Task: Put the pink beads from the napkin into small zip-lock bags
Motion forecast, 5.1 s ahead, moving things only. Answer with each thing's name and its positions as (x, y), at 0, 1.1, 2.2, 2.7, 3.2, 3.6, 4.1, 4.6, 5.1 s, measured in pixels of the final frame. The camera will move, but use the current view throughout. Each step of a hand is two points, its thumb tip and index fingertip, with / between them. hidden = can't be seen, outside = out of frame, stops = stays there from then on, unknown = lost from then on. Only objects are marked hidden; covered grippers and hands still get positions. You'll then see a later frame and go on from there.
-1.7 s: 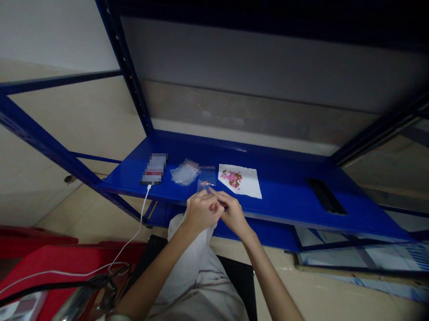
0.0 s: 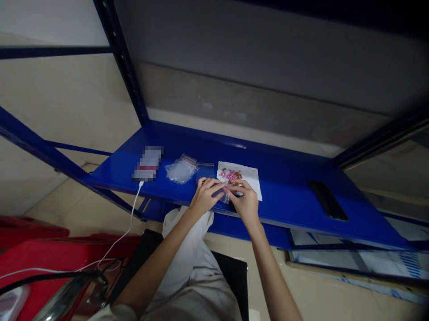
small clear zip-lock bag: (225, 194) (211, 185) (226, 196) (215, 179) (207, 173) (202, 168) (210, 177) (222, 187) (212, 179)
left hand: (224, 191)/(228, 184) (219, 184)/(218, 184) (224, 191)/(229, 187) (219, 179)/(225, 177) (209, 170)/(211, 169) (204, 167)/(206, 164) (218, 176)/(217, 176) (223, 185)/(223, 184) (215, 177)/(219, 174)
right hand: (227, 189)/(226, 188) (240, 186)/(240, 185) (229, 191)/(226, 190) (242, 183)/(237, 180) (235, 185)/(235, 184) (235, 186)/(236, 187) (236, 186)/(236, 185) (226, 188)/(226, 185) (238, 182)/(234, 178)

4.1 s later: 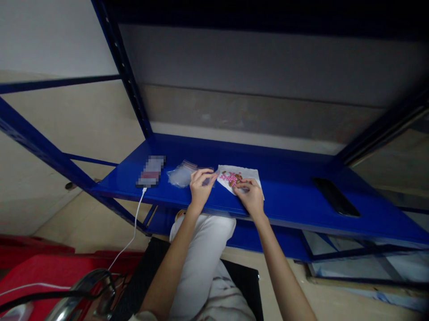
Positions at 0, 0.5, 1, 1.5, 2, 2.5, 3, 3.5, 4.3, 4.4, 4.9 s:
small clear zip-lock bag: (208, 178) (221, 186) (211, 180) (210, 187) (216, 193) (215, 202) (214, 201) (214, 201) (216, 189) (216, 189) (214, 195)
left hand: (216, 176)/(216, 177) (222, 184)/(222, 184) (213, 177)/(217, 174) (213, 176)/(215, 178) (219, 182)/(222, 187) (225, 196)/(225, 196) (224, 193)/(225, 198) (223, 192)/(225, 199) (213, 178)/(213, 180) (214, 178)/(215, 178) (216, 181)/(215, 185)
right hand: (235, 186)/(236, 186) (225, 186)/(224, 185) (236, 180)/(232, 177) (236, 186)/(236, 184) (235, 185)/(235, 184) (227, 187)/(225, 185) (223, 195)/(221, 194) (222, 195)/(218, 201) (250, 182)/(248, 180) (248, 183)/(246, 180) (241, 173)/(240, 173)

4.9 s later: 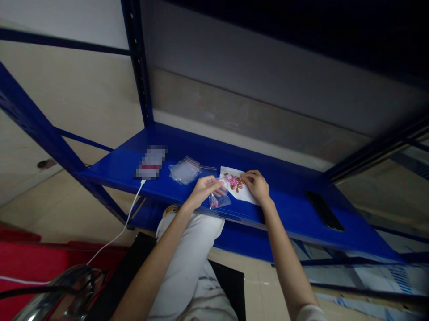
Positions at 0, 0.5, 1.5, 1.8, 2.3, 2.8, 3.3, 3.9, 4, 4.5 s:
small clear zip-lock bag: (219, 196) (218, 202) (215, 204) (216, 202) (217, 194) (221, 199) (215, 213) (219, 209) (220, 203) (221, 198)
left hand: (224, 183)/(220, 186) (229, 193)/(228, 192) (226, 194)/(225, 193) (226, 194)/(225, 191) (223, 182)/(221, 185) (225, 186)/(226, 186) (230, 207)/(226, 208) (229, 197)/(229, 202) (227, 190)/(230, 196) (222, 183)/(222, 184)
right hand: (243, 178)/(242, 177) (227, 186)/(226, 186) (224, 189)/(227, 192) (217, 187)/(221, 195) (241, 189)/(242, 188) (240, 189)/(240, 189) (233, 202)/(231, 200) (232, 194)/(225, 206) (231, 191)/(227, 198) (227, 188)/(224, 187)

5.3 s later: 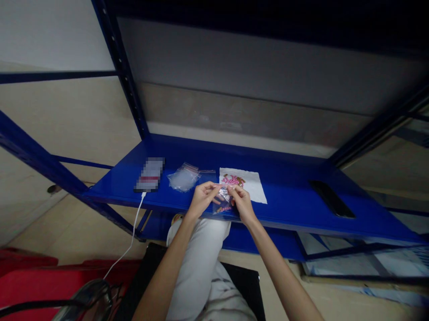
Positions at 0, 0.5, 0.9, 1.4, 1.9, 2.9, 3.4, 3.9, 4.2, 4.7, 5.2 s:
small clear zip-lock bag: (223, 200) (222, 201) (222, 197) (222, 200) (218, 193) (210, 181) (207, 176) stops
small clear zip-lock bag: hidden hidden hidden hidden hidden (206, 190) (220, 195) (220, 200) (221, 202) (220, 207) (223, 198)
left hand: (222, 187)/(221, 189) (221, 186)/(218, 189) (218, 183)/(220, 184) (217, 183)/(221, 186) (212, 181)/(209, 173) (205, 184)/(206, 183) (221, 192)/(214, 197) (224, 195)/(218, 207) (222, 193)/(220, 206) (217, 197)/(216, 205) (220, 198)/(217, 210)
right hand: (228, 188)/(226, 193) (223, 188)/(220, 189) (229, 184)/(222, 185) (229, 186)/(222, 188) (223, 186)/(219, 186) (217, 178)/(213, 172) (224, 198)/(221, 192) (222, 202)/(219, 196) (222, 202)/(220, 196) (223, 201)/(219, 199) (229, 201)/(221, 200)

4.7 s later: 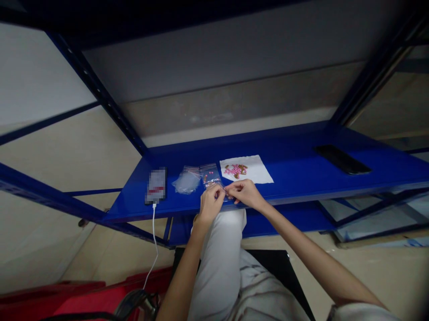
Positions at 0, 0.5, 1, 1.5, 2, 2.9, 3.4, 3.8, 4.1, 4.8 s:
small clear zip-lock bag: (227, 198) (225, 189) (227, 193) (229, 190) (225, 176) (228, 177) (231, 183) (231, 182) (233, 177) (231, 181)
left hand: (221, 190)/(223, 197) (222, 190)/(222, 202) (229, 196)/(227, 198) (237, 199)/(232, 177) (230, 180)/(225, 166) (233, 183)/(225, 167) (235, 190)/(233, 173) (232, 187)/(231, 172) (226, 180)/(227, 167) (234, 185)/(230, 173)
right hand: (228, 191)/(224, 191) (232, 189)/(224, 191) (229, 196)/(224, 195) (231, 189)/(227, 188) (246, 170)/(245, 170) (238, 172)/(238, 171) (230, 183)/(228, 186) (234, 186)/(226, 177) (245, 176)/(235, 170) (234, 182)/(231, 177)

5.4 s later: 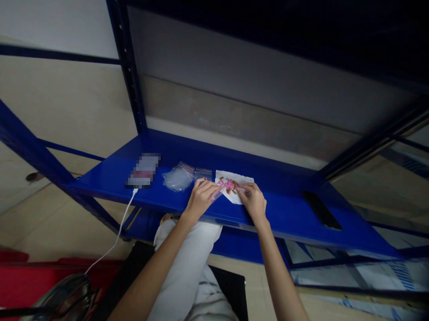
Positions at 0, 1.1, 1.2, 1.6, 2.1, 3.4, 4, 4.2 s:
left hand: (220, 190)/(223, 190) (220, 190)/(219, 193) (220, 191)/(221, 193) (222, 195)/(228, 188) (218, 187)/(218, 189) (216, 184)/(214, 186) (216, 184)/(218, 184) (217, 184)/(216, 188)
right hand: (239, 188)/(238, 186) (224, 193)/(223, 192) (220, 195)/(219, 194) (222, 194)/(219, 194) (247, 188)/(244, 185) (241, 187)/(240, 187) stops

